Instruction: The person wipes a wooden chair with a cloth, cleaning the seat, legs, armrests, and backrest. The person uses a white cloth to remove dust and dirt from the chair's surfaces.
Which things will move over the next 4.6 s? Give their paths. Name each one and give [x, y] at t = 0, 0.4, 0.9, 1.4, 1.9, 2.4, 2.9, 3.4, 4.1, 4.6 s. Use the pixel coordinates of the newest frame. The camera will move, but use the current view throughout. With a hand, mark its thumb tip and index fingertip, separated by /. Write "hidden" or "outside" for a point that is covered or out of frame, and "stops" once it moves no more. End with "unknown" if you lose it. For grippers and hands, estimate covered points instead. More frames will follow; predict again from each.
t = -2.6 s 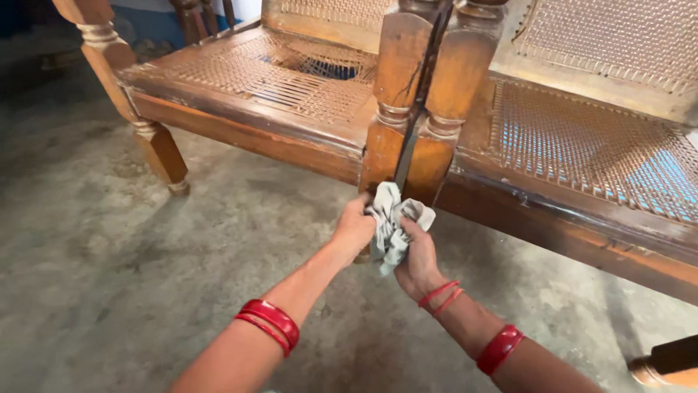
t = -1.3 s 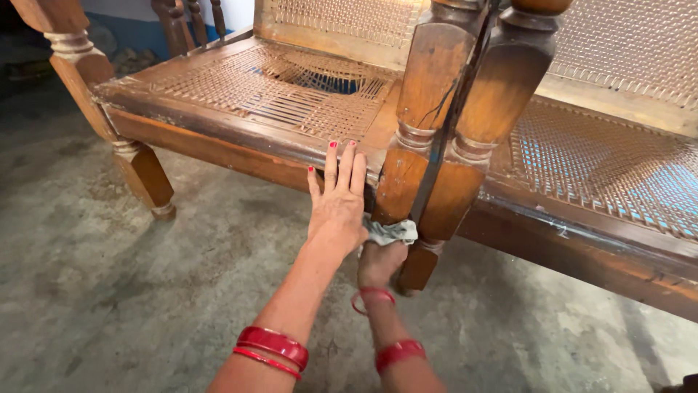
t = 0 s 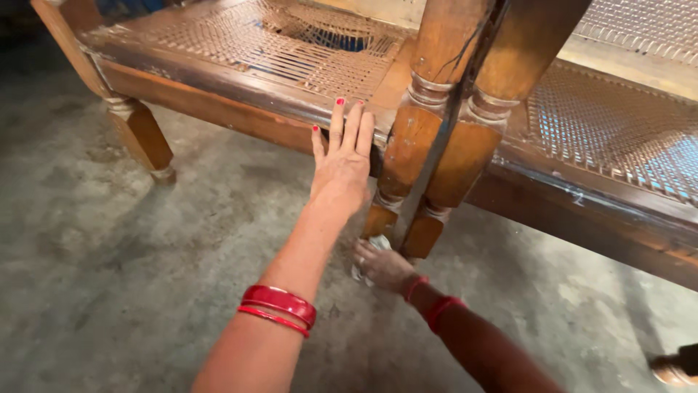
white cleaning cloth: [371, 253] [371, 233] [365, 237] [437, 221] [443, 215] [464, 209] [691, 181] [547, 165] [545, 141] outside
left hand: [354, 175]/[367, 110] [360, 185]/[364, 111] [363, 184]/[364, 108] [373, 185]/[372, 107] [371, 192]/[374, 112] [384, 170]/[391, 111] [586, 141]/[563, 115] [546, 109]/[518, 121] [529, 121]/[503, 108] [541, 112]/[514, 116]
right hand: [367, 261]/[351, 242] [363, 238]/[352, 222] [367, 243]/[351, 225] [435, 236]/[423, 224] [430, 244]/[415, 228] [485, 218]/[473, 210] [677, 188]/[671, 175] [532, 172]/[535, 170] [540, 162]/[541, 152] [663, 150]/[656, 132]

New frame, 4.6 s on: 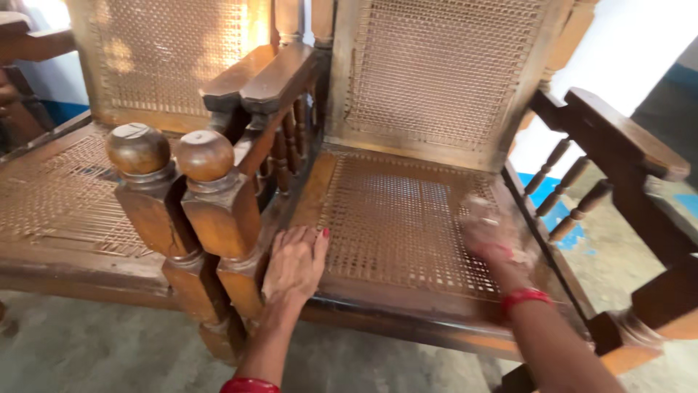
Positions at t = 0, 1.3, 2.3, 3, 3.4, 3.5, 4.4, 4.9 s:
white cleaning cloth: [485, 218] [467, 208] [398, 175] [496, 184] [379, 204] [438, 186] [467, 180] [347, 163]
left hand: [323, 236]/[314, 234] [357, 224]/[336, 200] [363, 179]/[336, 178] [359, 167]/[337, 171] [364, 176]/[351, 177] [366, 183]/[352, 180] [363, 179]/[353, 180] [342, 145]/[341, 148]
right hand: [459, 225]/[454, 210] [466, 224]/[463, 214] [390, 185]/[392, 184] [486, 195]/[492, 193] [400, 218]/[391, 205] [453, 204]/[449, 197] [457, 199]/[449, 192] [336, 172]/[331, 163]

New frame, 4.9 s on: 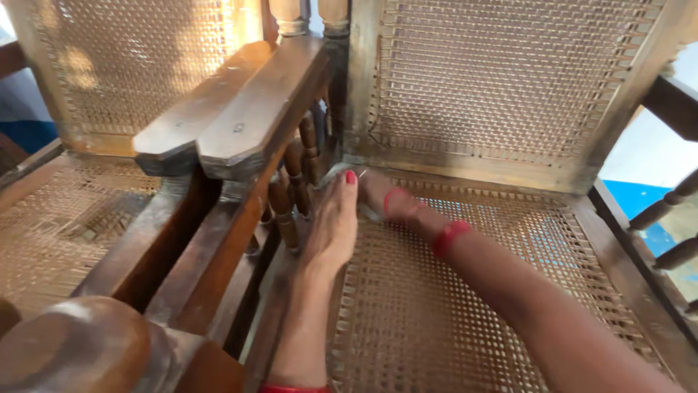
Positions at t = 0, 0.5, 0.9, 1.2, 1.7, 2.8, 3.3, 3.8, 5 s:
white cleaning cloth: [354, 183] [357, 305] [386, 162] [555, 199] [423, 171] [561, 224] [574, 235] [609, 305] [549, 239]
left hand: [343, 176]/[345, 171] [350, 175]/[350, 180] [364, 206]/[344, 192] [366, 206]/[350, 198] [378, 217]/[359, 197] [412, 229]/[395, 198] [415, 230]/[396, 199] [414, 228]/[395, 197] [419, 224]/[400, 196]
right hand: [341, 197]/[334, 183] [347, 301]/[331, 287] [387, 173]/[388, 163] [537, 195]/[539, 184] [435, 191]/[435, 179] [553, 239]/[561, 221] [563, 239]/[567, 222] [610, 330]/[603, 296] [549, 261]/[543, 236]

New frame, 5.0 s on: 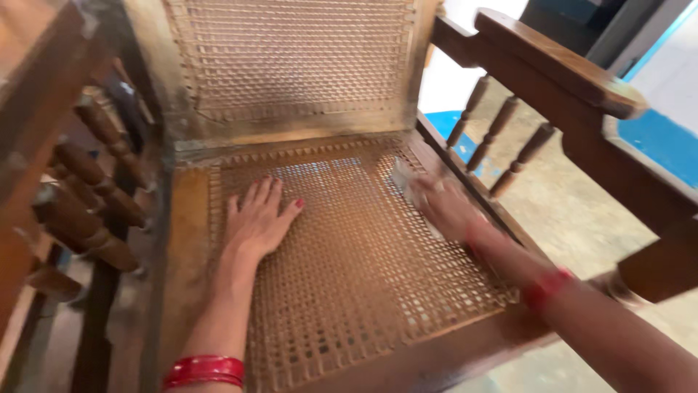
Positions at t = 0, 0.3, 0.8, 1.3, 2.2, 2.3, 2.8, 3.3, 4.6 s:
white cleaning cloth: [412, 186] [276, 191] [402, 157] [205, 197] [229, 216] [216, 286] [114, 169] [100, 152] [134, 198]
left hand: [299, 204]/[275, 180] [267, 187]/[241, 171] [202, 192]/[168, 199] [177, 177]/[155, 181] [158, 163]/[147, 169] [151, 160]/[146, 164] [94, 191]/[103, 195] [55, 213]/[75, 193] [52, 224]/[81, 231]
right hand: [416, 205]/[407, 185] [277, 221]/[263, 195] [393, 163]/[390, 152] [164, 219]/[164, 200] [188, 249]/[171, 234] [207, 328]/[188, 314] [119, 168]/[107, 154] [89, 178]/[75, 154] [124, 186]/[97, 171]

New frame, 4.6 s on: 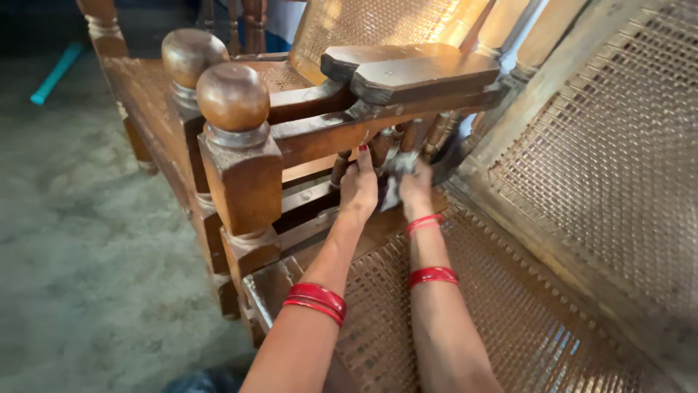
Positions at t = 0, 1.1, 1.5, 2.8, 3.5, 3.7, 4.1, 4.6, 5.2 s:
white cleaning cloth: [399, 175] [396, 185] [400, 180] [380, 210] [379, 188] [388, 166] [383, 212] [378, 216] [395, 214]
left hand: [363, 147]/[365, 165] [349, 146]/[366, 162] [344, 143]/[367, 155] [340, 158]/[352, 164] [331, 151]/[335, 155] [330, 150]/[335, 156] [340, 155]/[347, 157] [341, 161]/[354, 161] [345, 156]/[360, 165]
right hand: [403, 165]/[403, 147] [404, 184]/[402, 175] [406, 175]/[406, 164] [384, 188]/[371, 175] [374, 182]/[368, 169] [378, 173]/[374, 166] [387, 205]/[379, 183] [378, 215]/[377, 195] [403, 206]/[395, 190]

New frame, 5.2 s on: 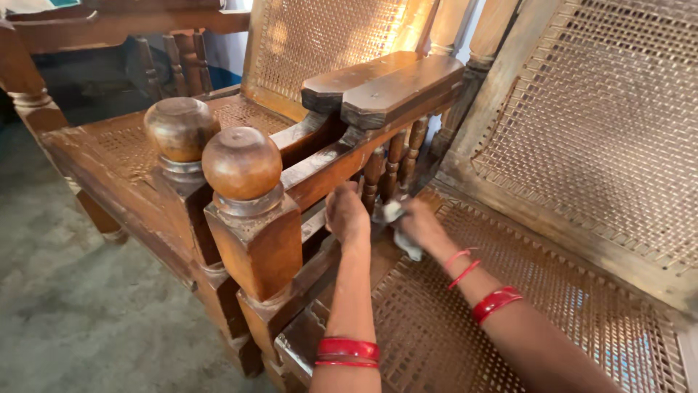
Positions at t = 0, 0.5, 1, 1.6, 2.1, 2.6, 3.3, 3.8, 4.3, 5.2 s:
white cleaning cloth: [400, 226] [413, 208] [416, 209] [419, 202] [449, 175] [418, 188] [432, 151] [449, 108] [388, 88] [376, 78]
left hand: [342, 183]/[356, 188] [360, 168]/[364, 175] [365, 170]/[369, 173] [359, 167]/[365, 173] [357, 164]/[361, 168] [357, 165]/[360, 167] [348, 173]/[349, 176] [422, 140]/[394, 109] [368, 129]/[326, 111] [342, 150]/[302, 36]
right hand: [405, 216]/[393, 203] [404, 210]/[410, 203] [403, 206]/[414, 194] [416, 196]/[424, 190] [421, 174]/[416, 171] [410, 170]/[411, 169] [393, 166]/[396, 168] [475, 69]/[457, 86] [388, 72]/[385, 81] [371, 66]/[369, 72]

